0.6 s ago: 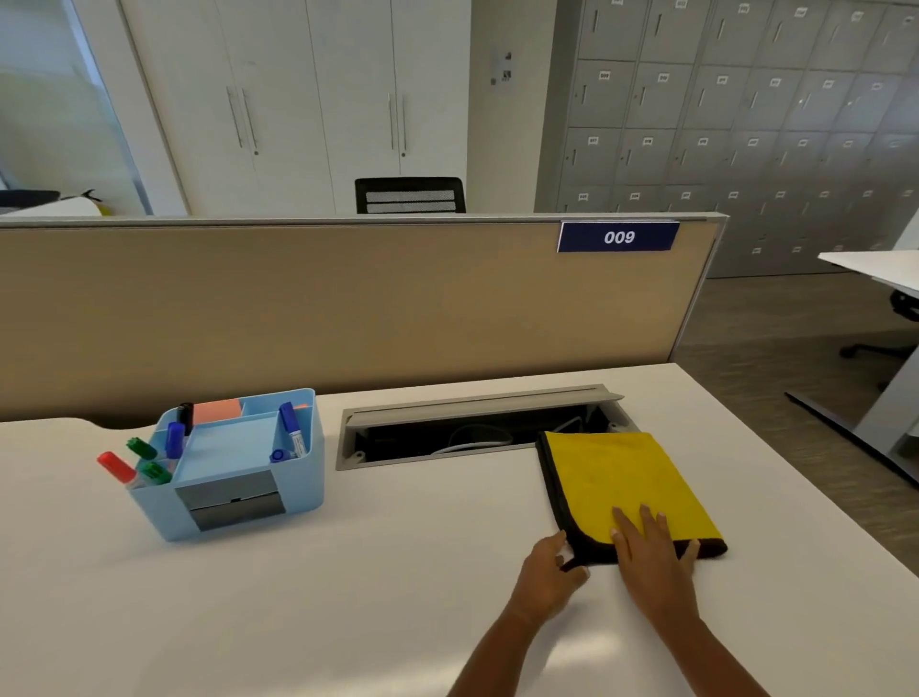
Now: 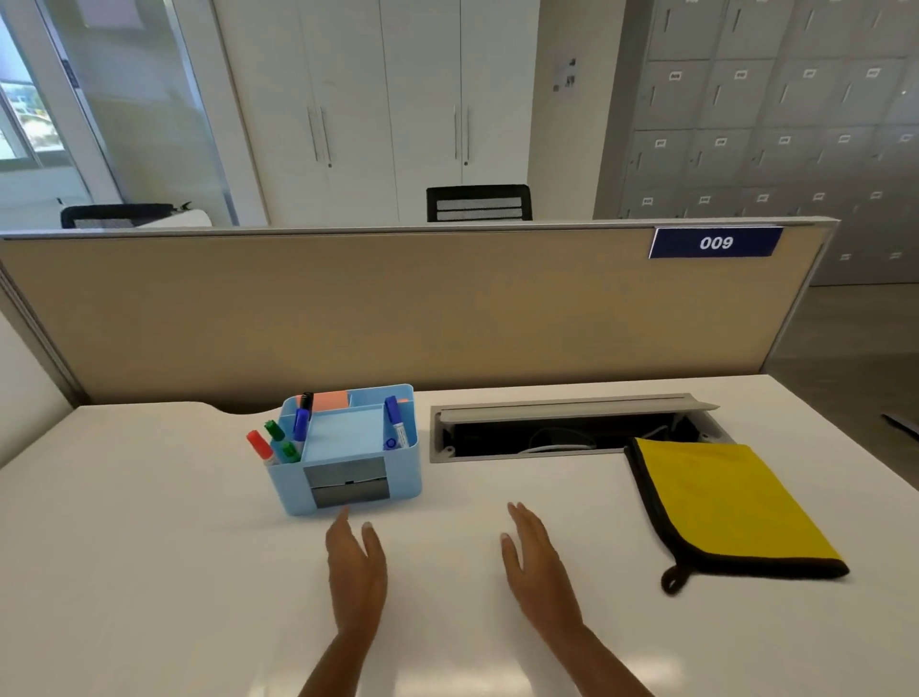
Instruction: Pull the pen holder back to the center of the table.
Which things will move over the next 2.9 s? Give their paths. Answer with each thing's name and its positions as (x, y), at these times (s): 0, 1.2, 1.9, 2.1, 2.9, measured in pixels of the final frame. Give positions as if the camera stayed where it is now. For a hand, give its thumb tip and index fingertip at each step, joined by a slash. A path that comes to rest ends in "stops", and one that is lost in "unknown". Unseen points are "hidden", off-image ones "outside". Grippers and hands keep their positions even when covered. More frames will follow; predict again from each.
light blue pen holder with markers: (346, 451) (367, 461) (443, 484) stops
left hand: (362, 528)/(344, 508) (287, 461)/(283, 471) (365, 477)/(367, 490) (364, 480)/(364, 489) (397, 553)/(366, 530)
right hand: (505, 534)/(508, 498) (433, 452)/(434, 465) (511, 472)/(513, 485) (511, 474)/(513, 487) (564, 538)/(568, 521)

